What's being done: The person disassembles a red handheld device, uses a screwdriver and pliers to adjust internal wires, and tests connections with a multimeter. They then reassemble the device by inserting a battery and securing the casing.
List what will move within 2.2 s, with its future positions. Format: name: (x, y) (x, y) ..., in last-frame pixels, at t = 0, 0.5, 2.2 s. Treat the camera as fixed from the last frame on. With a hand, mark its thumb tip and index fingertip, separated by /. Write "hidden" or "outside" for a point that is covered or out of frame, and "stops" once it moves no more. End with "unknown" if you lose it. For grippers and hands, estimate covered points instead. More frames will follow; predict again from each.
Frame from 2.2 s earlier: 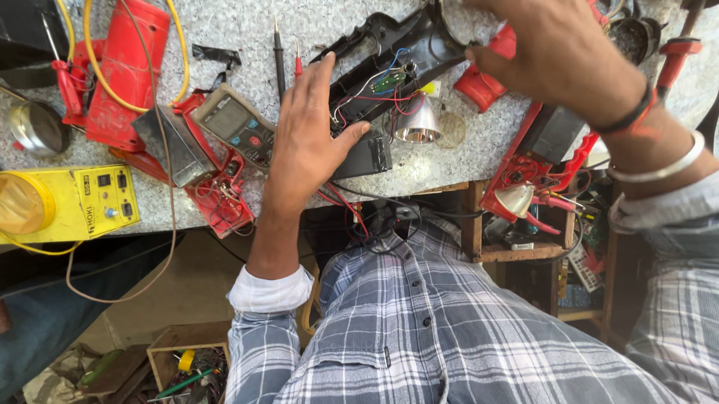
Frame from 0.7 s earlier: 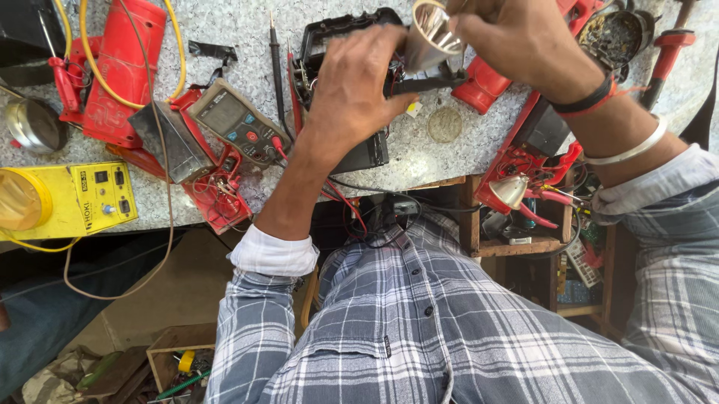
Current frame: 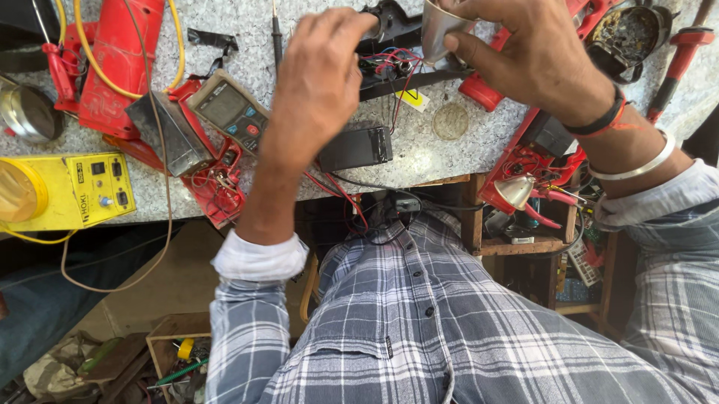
left hand: (358, 57)/(369, 16) (355, 43)/(353, 21) unknown
right hand: (454, 47)/(457, 25) (469, 29)/(472, 18) (495, 20)/(496, 16)

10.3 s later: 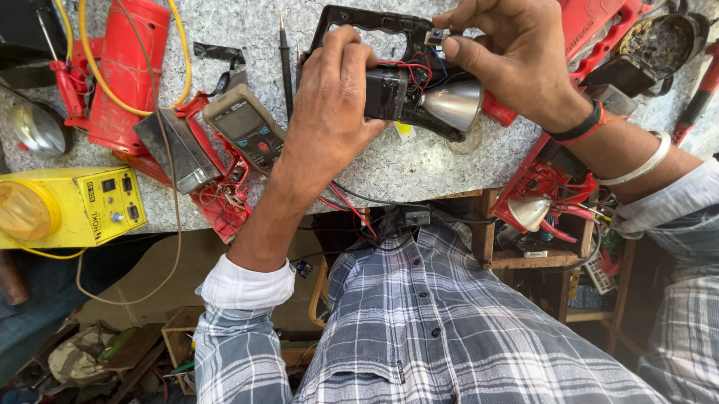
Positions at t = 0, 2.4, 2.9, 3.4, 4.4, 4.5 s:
black rectangular battery: (379, 92) (394, 104) (393, 107) stops
small switch circuit board: (437, 39) (418, 41) (408, 34) (397, 28) (386, 30) (385, 29)
left hand: (388, 120)/(373, 55) (413, 134)/(407, 53) (408, 131)/(415, 59) (406, 131)/(413, 62) stops
right hand: (447, 45)/(454, 20) (411, 41)/(420, 22) (407, 57)/(426, 45) (399, 42)/(407, 19) (396, 42)/(402, 31) (397, 40)/(402, 33)

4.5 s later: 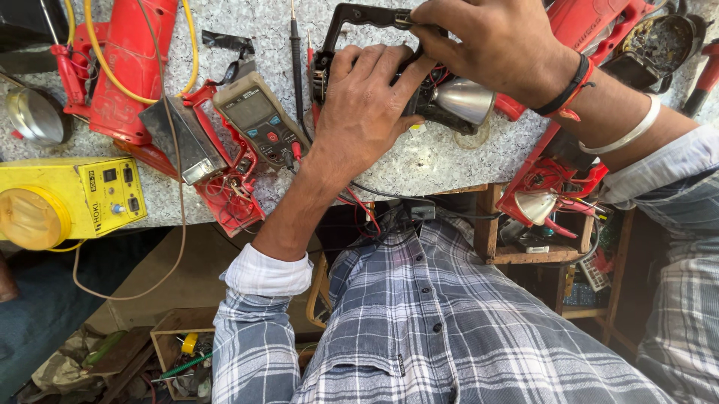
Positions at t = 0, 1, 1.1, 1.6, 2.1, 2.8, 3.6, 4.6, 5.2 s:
black flashlight casing half: (397, 70) (398, 70) (398, 69) (400, 71) (403, 71) (402, 73) (400, 84) (404, 86) (404, 90)
black rectangular battery: (408, 100) (408, 100) (408, 99) (406, 99) (381, 96) (381, 96) (394, 109) (394, 110) (395, 119)
small switch circuit board: (406, 19) (404, 21) (404, 20) (415, 30) (409, 36) (424, 28) (421, 46) (451, 45) (427, 48)
left hand: (418, 122)/(429, 55) (419, 124)/(429, 53) (419, 125)/(429, 53) (419, 126)/(428, 55) (394, 49)/(389, 13) (403, 36)/(398, 16) (381, 134)/(376, 96) (380, 131)/(378, 97) unknown
right hand: (417, 31)/(422, 23) (418, 38)/(418, 28) (418, 38)/(418, 29) (420, 19)/(422, 5) (425, 30)/(432, 24) (458, 54)/(454, 42) (431, 72)/(438, 51) (455, 67)/(463, 64) (433, 72)/(443, 63)

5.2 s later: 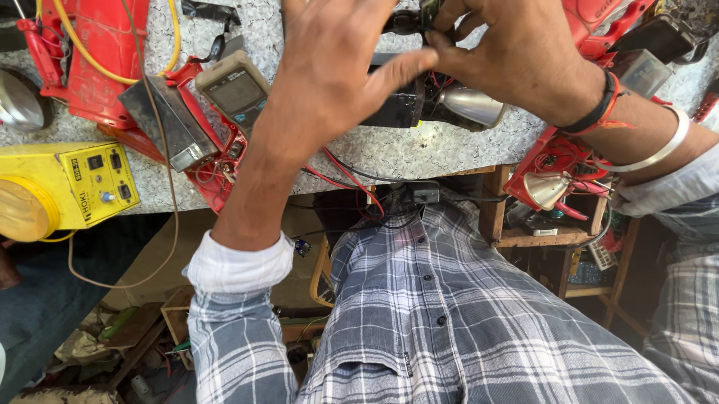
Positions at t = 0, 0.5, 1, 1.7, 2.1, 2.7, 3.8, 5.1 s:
black flashlight casing half: (404, 65) (407, 65) (411, 70) (409, 73) (408, 75) (414, 76) (410, 82) (407, 81)
small switch circuit board: (430, 16) (412, 19) (425, 23) (416, 34) (415, 38) (420, 39) (416, 55) (417, 43)
right hand: (437, 43)/(448, 33) (441, 46)/(439, 16) (446, 43)/(442, 12) (442, 47)/(441, 25) (443, 49)/(447, 33) (452, 50)/(448, 26) (440, 78)/(445, 44) (441, 53)/(449, 39)

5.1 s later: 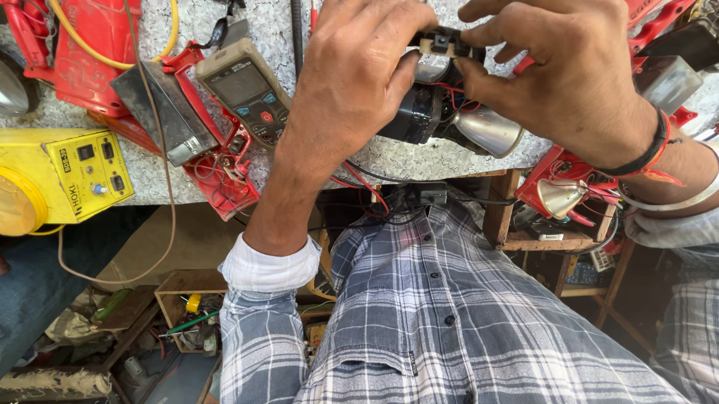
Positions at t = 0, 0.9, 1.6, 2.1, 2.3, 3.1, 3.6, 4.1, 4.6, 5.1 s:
small switch circuit board: (443, 45) (440, 52) (441, 54) (446, 51) (447, 51) (444, 55) (438, 63) (438, 57) (436, 62) (431, 49)
left hand: (411, 56)/(424, 17) (410, 54)/(405, 52) (410, 57)/(408, 51) (413, 56)/(413, 51) (405, 61)/(419, 41) (403, 68)/(415, 45) (431, 85)/(436, 41) (433, 70)/(441, 33) (430, 80)/(435, 37) (420, 62)/(422, 37)
right hand: (467, 57)/(478, 43) (465, 63)/(469, 44) (460, 73)/(484, 28) (477, 71)/(483, 27) (471, 65)/(476, 33) (458, 70)/(461, 41) (453, 82)/(458, 52) (448, 71)/(450, 45) (446, 84)/(449, 49) (448, 68)/(447, 42)

